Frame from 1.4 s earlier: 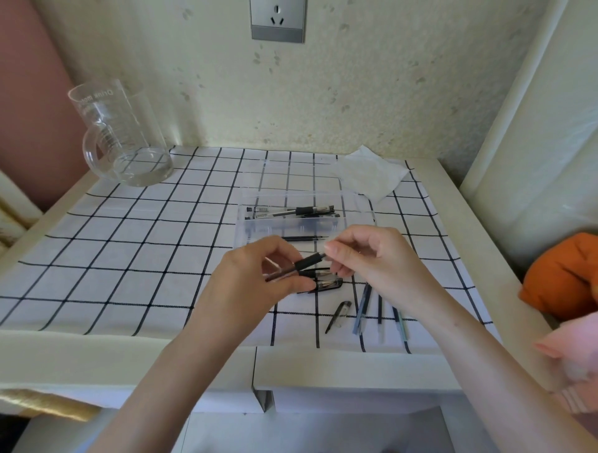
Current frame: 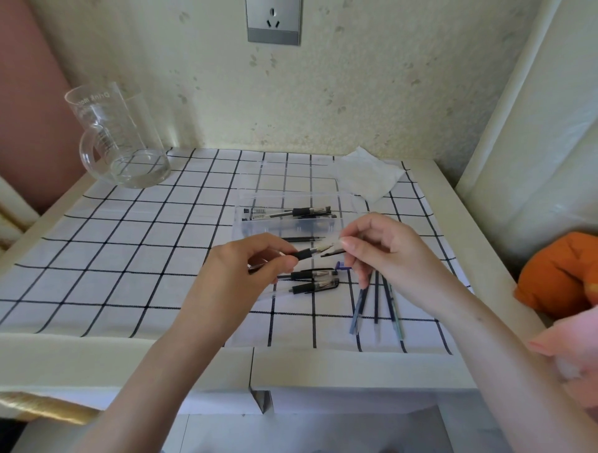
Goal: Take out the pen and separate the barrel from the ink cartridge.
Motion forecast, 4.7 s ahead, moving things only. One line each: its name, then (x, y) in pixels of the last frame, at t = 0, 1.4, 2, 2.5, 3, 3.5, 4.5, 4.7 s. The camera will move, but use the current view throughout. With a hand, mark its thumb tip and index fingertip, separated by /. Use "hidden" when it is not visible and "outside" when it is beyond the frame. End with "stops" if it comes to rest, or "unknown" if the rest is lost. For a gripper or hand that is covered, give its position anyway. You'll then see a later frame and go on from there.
clear pen with black grip (first): (283, 260) (309, 213) (294, 215) stops
clear pen with black grip (second): (279, 292) (279, 292) (298, 289) (312, 284) (293, 280) (269, 266) (291, 269) (287, 272)
clear pen cap with black clip (first): (334, 249) (328, 213) (332, 215) stops
clear pen cap with black clip (second): (325, 286) (325, 286) (324, 285) (327, 281) (324, 269) (324, 292) (320, 298) (320, 298)
small silver pen tip cone (first): hidden hidden hidden hidden hidden (297, 252) (316, 262) (320, 264)
left hand: (295, 259)/(301, 256) (302, 207)/(309, 206) (301, 286)/(306, 277) (311, 281)/(314, 274) (331, 276)/(329, 273) (292, 263)/(284, 256) (300, 258)/(306, 273) (315, 280)/(304, 255)
right hand: (343, 240)/(341, 242) (323, 271)/(327, 282) (336, 277)/(329, 278) (326, 283)/(324, 276) (325, 268)/(325, 266) (320, 293)/(326, 292) (317, 263)/(316, 262) (319, 265)/(316, 261)

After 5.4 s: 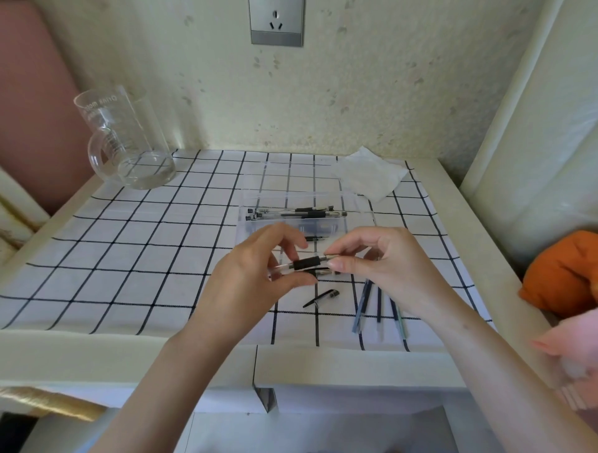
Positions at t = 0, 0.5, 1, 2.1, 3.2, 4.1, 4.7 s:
clear pen with black grip (second): (286, 267) (281, 268) (274, 263) (260, 256) (272, 273) (278, 292) (276, 292)
small silver pen tip cone (first): (326, 259) (329, 264) (345, 255) hidden (325, 306) stops
thin used ink cartridge (first): hidden hidden (327, 255) (333, 237) (392, 268) hidden hidden
full black ink cartridge (first): (311, 239) (311, 239) (311, 239) (311, 239) (311, 239) (287, 244) (297, 260)
left hand: (318, 278)/(307, 255) (312, 268)/(308, 266) (297, 261)/(296, 263) (275, 255)/(275, 252) (293, 272)/(289, 267) (296, 295)/(291, 288) (295, 294)/(291, 286)
right hand: (327, 264)/(322, 256) (322, 272)/(325, 262) (331, 261)/(334, 258) (371, 266)/(376, 267) (387, 249)/(388, 274) (286, 249)/(300, 238) (300, 260)/(306, 250)

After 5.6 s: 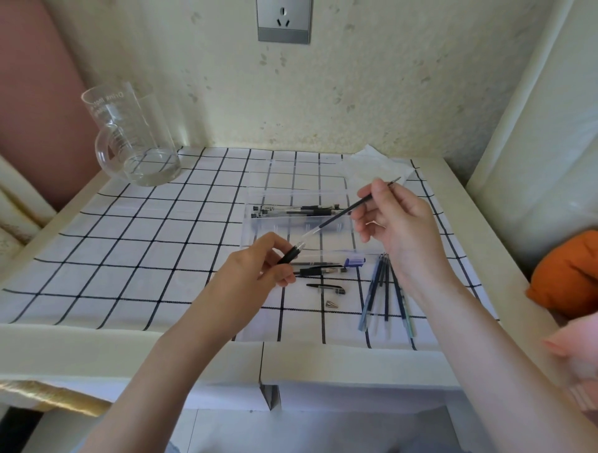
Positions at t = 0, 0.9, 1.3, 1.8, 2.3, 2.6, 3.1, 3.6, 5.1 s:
small silver pen tip cone (first): (332, 304) (332, 304) (332, 304) (332, 304) (332, 304) (329, 304) (333, 256) (327, 247) (321, 254)
full black ink cartridge (first): (346, 211) (345, 217) (347, 216) (345, 219) (307, 243) (307, 244) (309, 248) (314, 253) hidden
left hand: (289, 263)/(296, 258) (293, 265)/(296, 259) (295, 266)/(299, 260) (294, 266)/(298, 259) (294, 264)/(300, 258) (294, 265)/(298, 258) (295, 268)/(301, 258) (299, 270)/(307, 261) (315, 265)/(304, 240)
right hand: (375, 180)/(358, 196) (375, 184)/(360, 201) (376, 185)/(361, 201) (375, 186)/(360, 202) (309, 283)/(309, 278) (323, 304)/(325, 295) (332, 263)/(334, 258) (323, 254)/(319, 243) (318, 242)/(317, 258)

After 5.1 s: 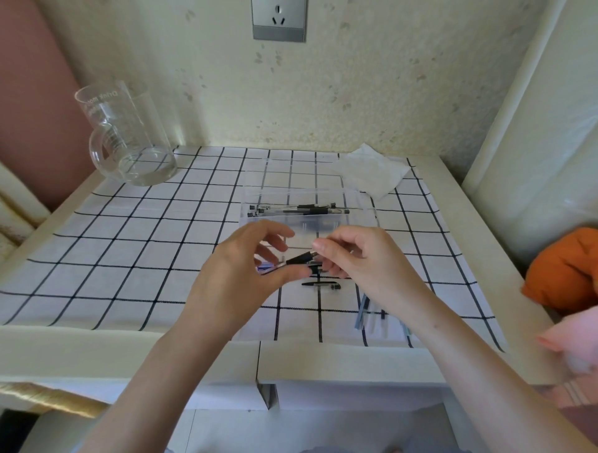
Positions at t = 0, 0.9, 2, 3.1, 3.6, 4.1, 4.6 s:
clear pen with black grip (second): (283, 264) (286, 259) (283, 253) (280, 181) (294, 204) stops
clear pen with black grip (third): (298, 271) (298, 271) (298, 271) (298, 271) (298, 271) (305, 270) (292, 282)
clear pen cap with black clip (second): (322, 284) (322, 284) (340, 240) (316, 175) (327, 201) stops
clear pen cap with black clip (third): (328, 268) (328, 268) (328, 268) (328, 268) (328, 268) (329, 268) (328, 285)
left hand: (311, 264)/(300, 239) (298, 261)/(298, 259) (297, 254)/(298, 251) (283, 183)/(289, 176) (301, 189)/(310, 187) (292, 291)/(301, 276) (297, 305)/(295, 287)
right hand: (314, 241)/(313, 257) (321, 231)/(324, 258) (349, 222)/(336, 232) (357, 227)/(351, 240) (359, 242)/(349, 247) (361, 243)/(349, 250) (351, 251)/(342, 258)

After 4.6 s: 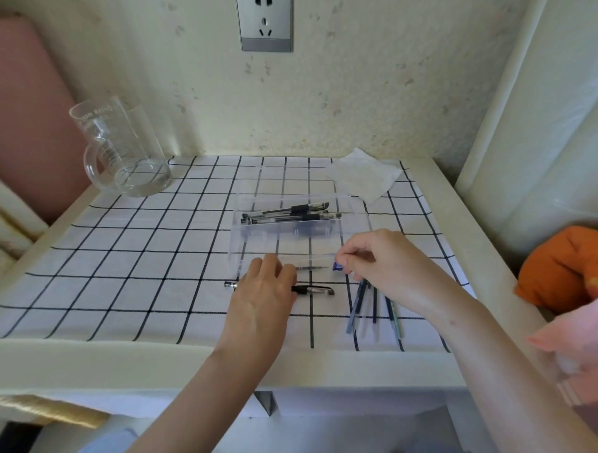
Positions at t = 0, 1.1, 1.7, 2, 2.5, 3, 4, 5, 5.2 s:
clear pen with black grip (third): (282, 289) (283, 283) (244, 260) (241, 258) (249, 269) (248, 267) (247, 267) (259, 270) (265, 271)
clear pen cap with black clip (third): (320, 290) (316, 271) (320, 283) (318, 300) (323, 317) stops
small silver pen tip cone (second): hidden hidden (268, 243) (267, 235) (281, 254) hidden hidden hidden (300, 257)
full black ink cartridge (second): (305, 268) (305, 268) (305, 268) (305, 268) (294, 268) (297, 243) (310, 231) hidden hidden
left hand: (290, 311)/(287, 293) (318, 271)/(319, 275) (274, 252)/(262, 242) (268, 247)/(263, 241) (277, 261)/(275, 257) (276, 258)/(274, 256) (284, 251)/(285, 249) (296, 268)/(296, 270) (302, 274)/(291, 253)
right hand: (341, 256)/(332, 263) (319, 260)/(318, 270) (325, 270)/(329, 277) (309, 281)/(308, 275) (296, 273)/(306, 258) (308, 238)/(306, 232) (338, 213)/(332, 213) (292, 260)/(292, 265) (298, 256)/(298, 257)

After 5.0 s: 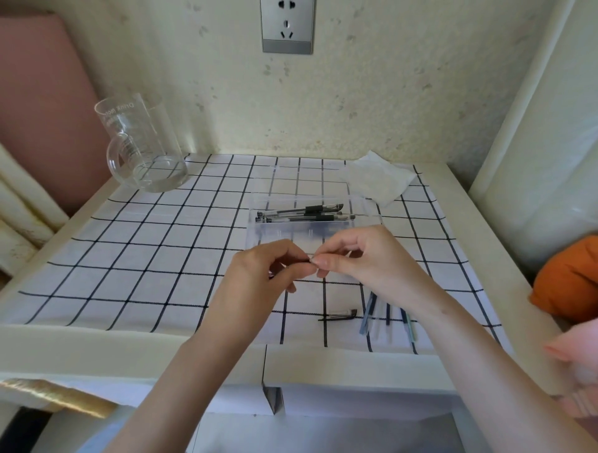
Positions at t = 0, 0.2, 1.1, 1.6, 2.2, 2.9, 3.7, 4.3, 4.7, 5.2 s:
clear pen with black grip (third): (280, 267) (287, 268) (294, 263) (281, 252) (293, 263) (285, 264) (280, 258) stops
small silver pen tip cone (second): hidden (319, 256) (325, 253) (324, 294) (334, 292) stops
thin used ink cartridge (second): hidden hidden hidden (307, 238) (323, 249) (390, 287) (386, 291) (382, 296) stops
full black ink cartridge (second): hidden hidden hidden (324, 263) (324, 263) (324, 263) (325, 268) (338, 236) (339, 215) (348, 218)
left hand: (313, 267)/(313, 269) (319, 273)/(309, 252) (303, 254)/(304, 269) (290, 248)/(290, 247) (309, 260)/(308, 260) (302, 261)/(302, 261) (295, 255)/(295, 257) (295, 255)/(295, 255) (288, 247)/(290, 245) (295, 257)/(304, 249)
right hand: (310, 259)/(309, 263) (315, 255)/(315, 256) (322, 257)/(322, 248) (319, 299)/(311, 294) (325, 240)/(317, 240) (385, 248)/(397, 268) (320, 264)/(333, 254) (330, 242)/(330, 234) (364, 199)/(350, 203) (382, 189)/(365, 201)

